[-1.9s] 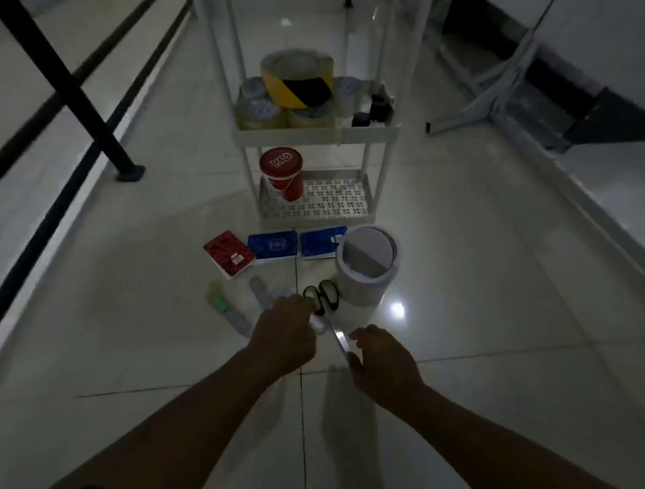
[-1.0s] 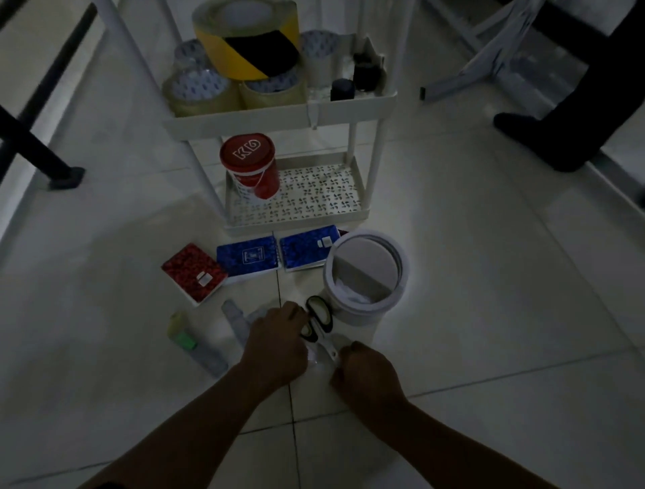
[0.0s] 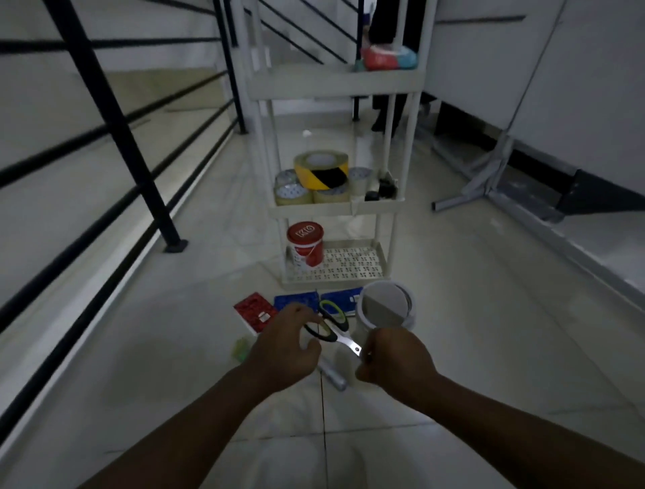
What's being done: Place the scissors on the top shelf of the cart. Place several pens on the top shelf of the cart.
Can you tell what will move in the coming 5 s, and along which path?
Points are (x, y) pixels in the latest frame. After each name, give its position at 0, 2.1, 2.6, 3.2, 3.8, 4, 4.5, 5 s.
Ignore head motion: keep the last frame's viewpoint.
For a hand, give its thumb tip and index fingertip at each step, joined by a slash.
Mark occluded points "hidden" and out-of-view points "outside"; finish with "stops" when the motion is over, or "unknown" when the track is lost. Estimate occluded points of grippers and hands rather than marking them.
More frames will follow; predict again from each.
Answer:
blue pen-like cutter in clear wrap: (290, 362) (290, 362) (290, 362) (290, 362) (290, 362) (290, 362) (290, 362) (300, 374)
blue pen-like cutter in clear wrap: (332, 374) (332, 374) (332, 374) (332, 374) (332, 374) (332, 374) (332, 374) (314, 356)

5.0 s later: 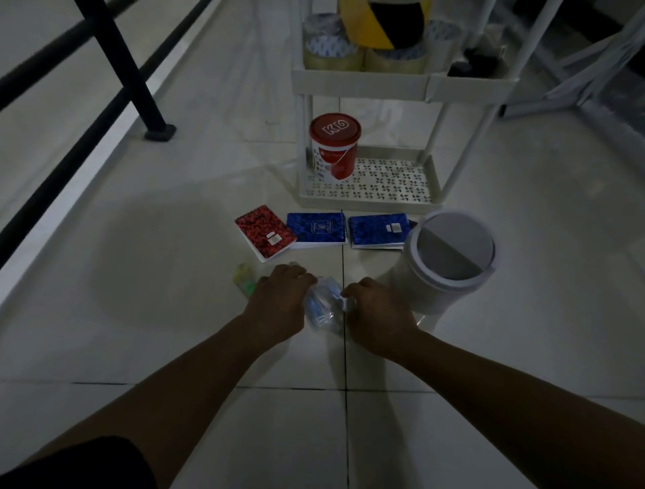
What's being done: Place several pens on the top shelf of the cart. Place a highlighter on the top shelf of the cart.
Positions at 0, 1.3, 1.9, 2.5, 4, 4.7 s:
blue pen-like cutter in clear wrap: (313, 308) (346, 218) outside outside hidden hidden
blue pen-like cutter in clear wrap: (339, 297) (454, 177) outside hidden hidden hidden
left hand: (295, 307)/(312, 279) (372, 251)/(365, 234) outside outside (405, 59)/(383, 99) (249, 286)/(251, 285)
right hand: (338, 321)/(342, 299) (484, 213)/(481, 182) outside outside outside/(482, 43) (287, 288)/(290, 280)

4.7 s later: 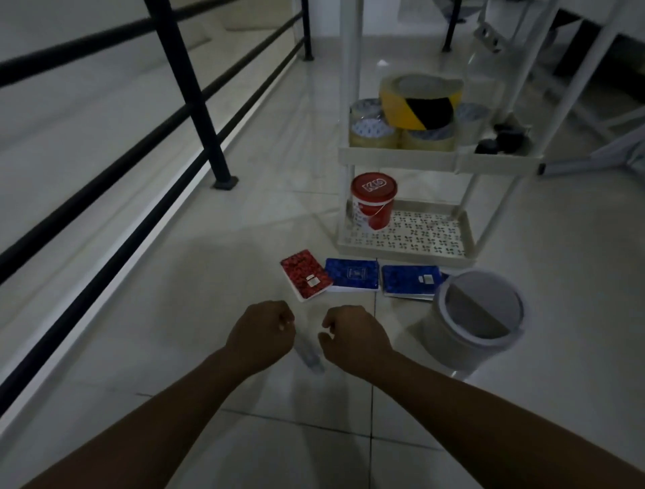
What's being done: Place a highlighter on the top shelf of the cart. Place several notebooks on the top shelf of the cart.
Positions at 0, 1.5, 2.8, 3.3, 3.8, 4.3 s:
green and yellow highlighter-like cutter: (306, 352) outside outside stops
small red notebook: (306, 274) (306, 274) (306, 274) (306, 274) (310, 283) (308, 298)
small blue notebook: (352, 273) (352, 273) (352, 273) (352, 273) (351, 279) (355, 295)
left hand: (288, 325)/(290, 324) outside (387, 200)/(383, 215) (316, 278)/(306, 268) (312, 284)/(287, 259) (301, 281)/(300, 284)
right hand: (321, 330)/(324, 322) outside (426, 140)/(437, 155) (368, 284)/(368, 269) (351, 289)/(363, 261) (367, 296)/(377, 299)

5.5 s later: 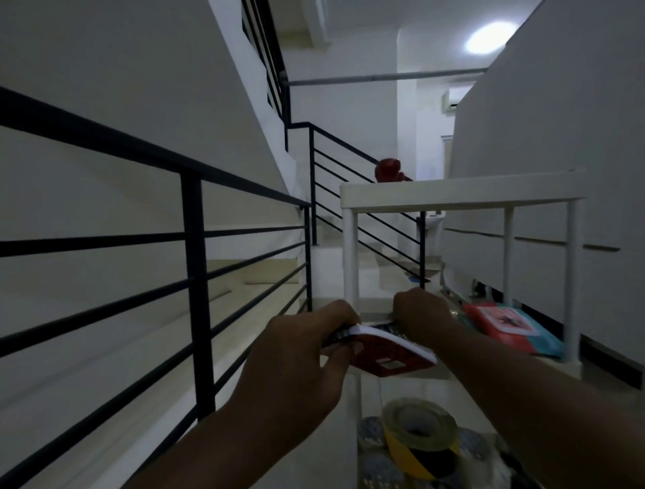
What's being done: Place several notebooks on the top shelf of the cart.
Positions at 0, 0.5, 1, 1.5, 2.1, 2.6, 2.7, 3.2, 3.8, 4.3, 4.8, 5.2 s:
small red notebook: (385, 350) (423, 340) (389, 327) (391, 332) stops
small blue notebook: (383, 328) (381, 335) (378, 348) hidden hidden hidden hidden hidden hidden hidden hidden hidden
small blue notebook: outside outside outside outside outside outside outside outside outside outside (445, 342) (383, 314)
left hand: (362, 346)/(362, 341) (405, 335)/(405, 337) (387, 362)/(384, 310) (400, 423)/(398, 419) outside outside outside outside outside outside (460, 479)/(442, 391) (400, 395)/(397, 342)
right hand: (398, 316)/(405, 309) (443, 353)/(418, 330) (404, 316)/(397, 307) (425, 324)/(409, 322) outside outside outside outside outside outside (454, 348)/(445, 330) (384, 303)/(394, 301)

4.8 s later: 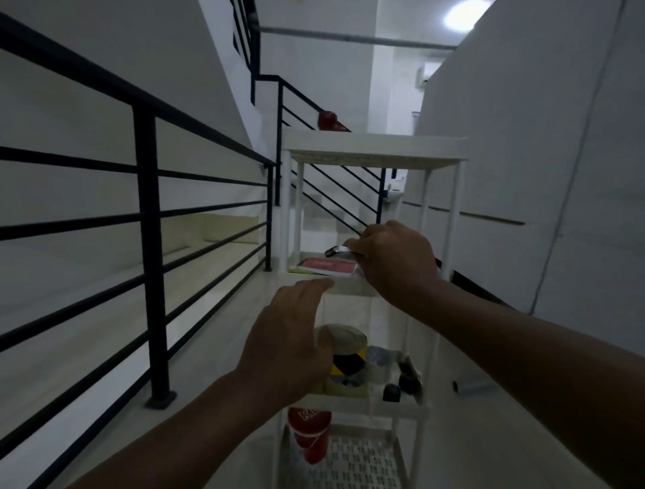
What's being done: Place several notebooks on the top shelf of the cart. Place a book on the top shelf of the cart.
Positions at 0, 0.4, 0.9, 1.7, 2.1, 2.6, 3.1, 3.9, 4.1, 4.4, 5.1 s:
small blue notebook: (342, 251) (315, 248) (321, 258) (321, 258) (321, 258) (321, 258) (321, 258) (321, 258) (321, 258) hidden hidden
small red notebook: hidden hidden hidden hidden hidden outside outside (329, 245) (323, 251) (320, 258) (328, 258)
left hand: (331, 329)/(331, 278) (308, 290)/(311, 255) (318, 300)/(324, 294) outside outside outside outside/(428, 470) (337, 305)/(338, 267) (322, 302)/(322, 266) (326, 315)/(325, 279) outside
right hand: (352, 259)/(348, 247) (317, 240)/(327, 240) (334, 259)/(326, 259) outside outside outside outside (349, 243)/(346, 237) (345, 246)/(341, 244) (338, 259)/(338, 251) outside/(414, 488)

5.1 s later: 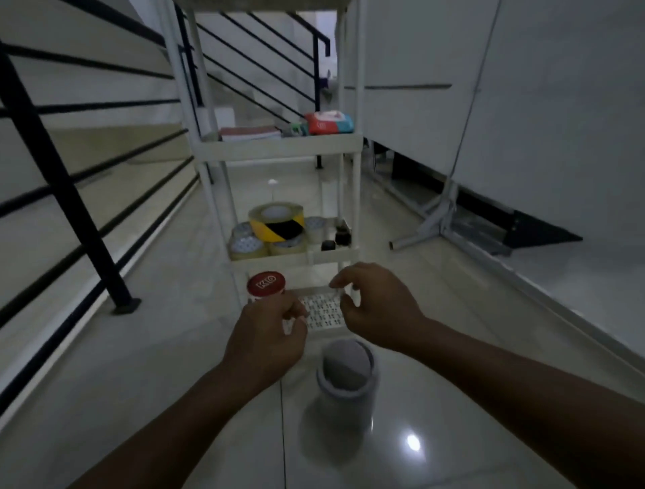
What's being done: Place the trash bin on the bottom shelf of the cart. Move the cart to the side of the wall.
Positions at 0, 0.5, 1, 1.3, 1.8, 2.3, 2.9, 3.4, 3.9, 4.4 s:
small grey swing-lid trash bin: (348, 382) (342, 379) (329, 339) (313, 288) (317, 297) (321, 299) (321, 299) (321, 299) hidden hidden
white tiered cart: (282, 166) (282, 166) (282, 166) (282, 166) (282, 166) (282, 166) (278, 150) (281, 142) (273, 136) outside
left hand: (301, 321)/(307, 320) (315, 365)/(316, 332) (290, 332)/(287, 307) (283, 324)/(279, 304) (288, 324)/(286, 306) (239, 248)/(219, 233) (194, 96)/(186, 108) (196, 114)/(201, 118) (198, 117)/(203, 122) outside
right hand: (344, 300)/(334, 286) (327, 405)/(343, 331) (314, 369)/(320, 308) (297, 313)/(307, 269) (299, 306)/(314, 268) (334, 247)/(351, 232) (346, 82)/(352, 80) (347, 95)/(350, 95) (351, 96)/(354, 93) outside

